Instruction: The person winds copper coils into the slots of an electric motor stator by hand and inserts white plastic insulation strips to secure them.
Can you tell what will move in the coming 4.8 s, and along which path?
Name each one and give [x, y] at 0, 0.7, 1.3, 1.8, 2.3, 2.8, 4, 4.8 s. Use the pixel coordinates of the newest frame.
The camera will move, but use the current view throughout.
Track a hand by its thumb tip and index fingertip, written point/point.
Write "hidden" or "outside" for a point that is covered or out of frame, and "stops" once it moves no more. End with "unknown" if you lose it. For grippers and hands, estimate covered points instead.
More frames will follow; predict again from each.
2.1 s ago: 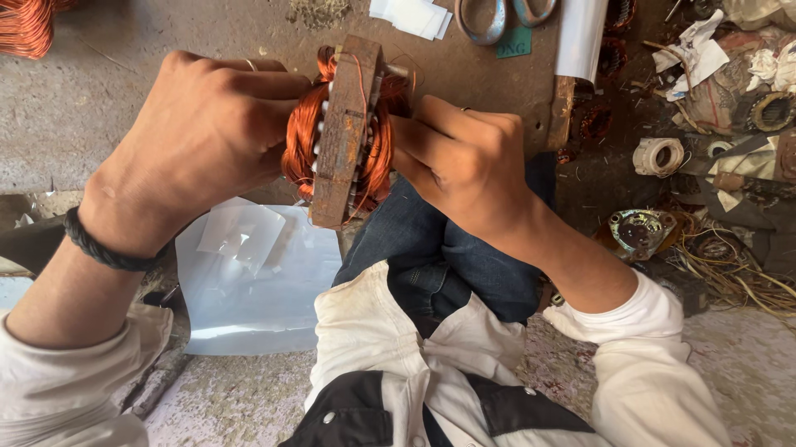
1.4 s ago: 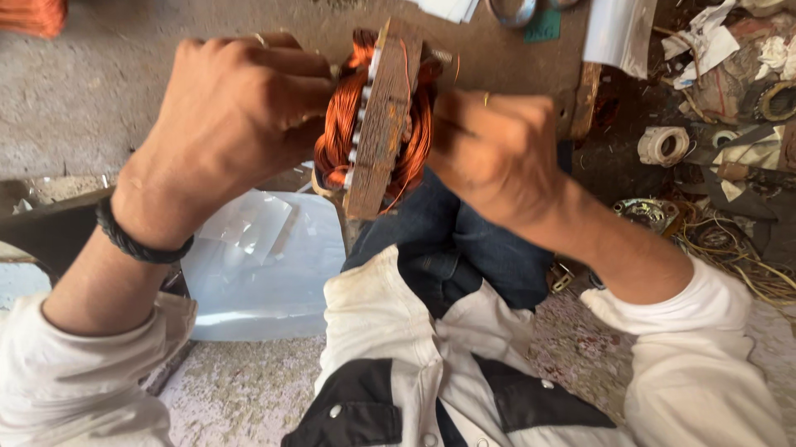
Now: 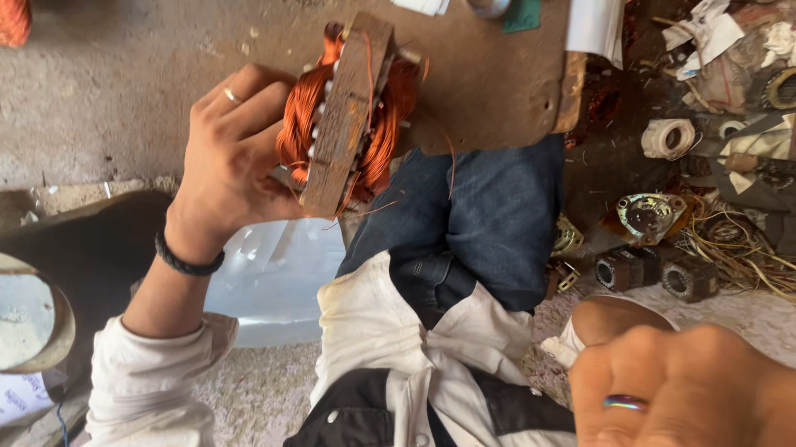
motor stator with copper coils: [347, 115] [344, 115] [346, 116] [353, 125] [349, 120] [344, 120] [362, 130] [345, 122]
left hand: [340, 176]/[323, 114] [339, 181]/[318, 112] [342, 183]/[317, 118] [351, 184]/[320, 122] [350, 181]/[319, 121] [370, 246]/[223, 84] [372, 241]/[266, 66] [350, 239]/[258, 60]
right hand: outside [401, 128]/[411, 126] [396, 132]/[410, 136] [396, 139]/[409, 148] [392, 128]/[401, 135] [394, 137]/[412, 139] [396, 141]/[409, 144] [384, 137]/[394, 141]

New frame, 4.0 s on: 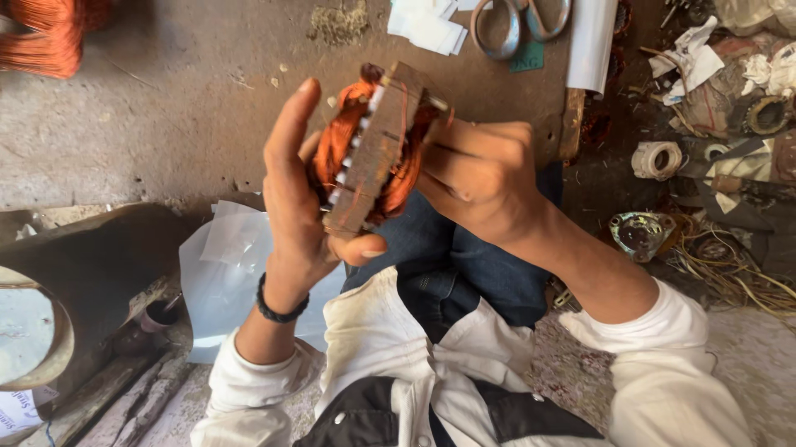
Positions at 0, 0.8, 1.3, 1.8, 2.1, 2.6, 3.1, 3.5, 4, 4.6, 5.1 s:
motor stator with copper coils: [376, 147] [360, 139] [344, 128] [338, 120] [341, 119] [327, 122] [360, 144] [353, 136] [339, 114] [337, 116] [332, 121]
left hand: [384, 250]/[289, 86] [363, 249]/[282, 81] [340, 235]/[260, 63] [325, 234]/[254, 78] [334, 230]/[252, 70] [319, 241]/[246, 67] [363, 267]/[276, 80] [362, 248]/[241, 75] [362, 99]/outside [316, 85]/[296, 4] [308, 96]/[299, 26]
right hand: [406, 158]/[419, 160] [394, 154]/[404, 157] [388, 144]/[390, 143] [386, 142]/[391, 137] [389, 146]/[391, 139] [472, 128]/[468, 116] [409, 160]/[416, 169] [410, 165]/[404, 165] [378, 179]/[364, 174] [360, 179]/[351, 167] [362, 178]/[347, 171]

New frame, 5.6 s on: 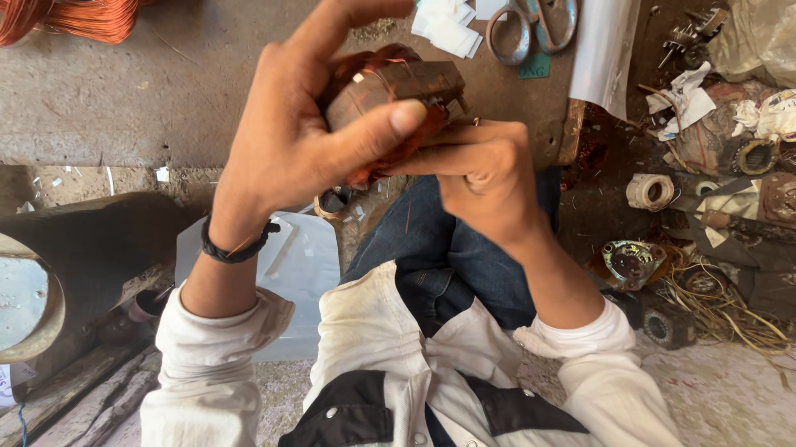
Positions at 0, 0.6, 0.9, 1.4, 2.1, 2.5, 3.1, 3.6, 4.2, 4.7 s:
motor stator with copper coils: [389, 109] [394, 122] [358, 133] [333, 125] [314, 124] [326, 125] [321, 117] [309, 122] [332, 94] [309, 87]
left hand: [409, 113]/[393, 9] [402, 143]/[407, 17] [349, 128]/[348, 76] [315, 74]/[324, 69] [232, 50]/[275, 53] [271, 68]/[300, 73] [255, 59]/[288, 62] [273, 67]/[293, 57] [312, 206]/[259, 144] [371, 185]/[324, 110]
right hand: [421, 148]/[390, 153] [486, 151]/[471, 107] [393, 210]/[424, 179] [380, 217]/[369, 205] [345, 168]/[326, 158] [351, 172]/[336, 166] [366, 166]/[345, 162] [421, 127]/[424, 56] [353, 188]/[369, 144] [354, 201]/[349, 99]

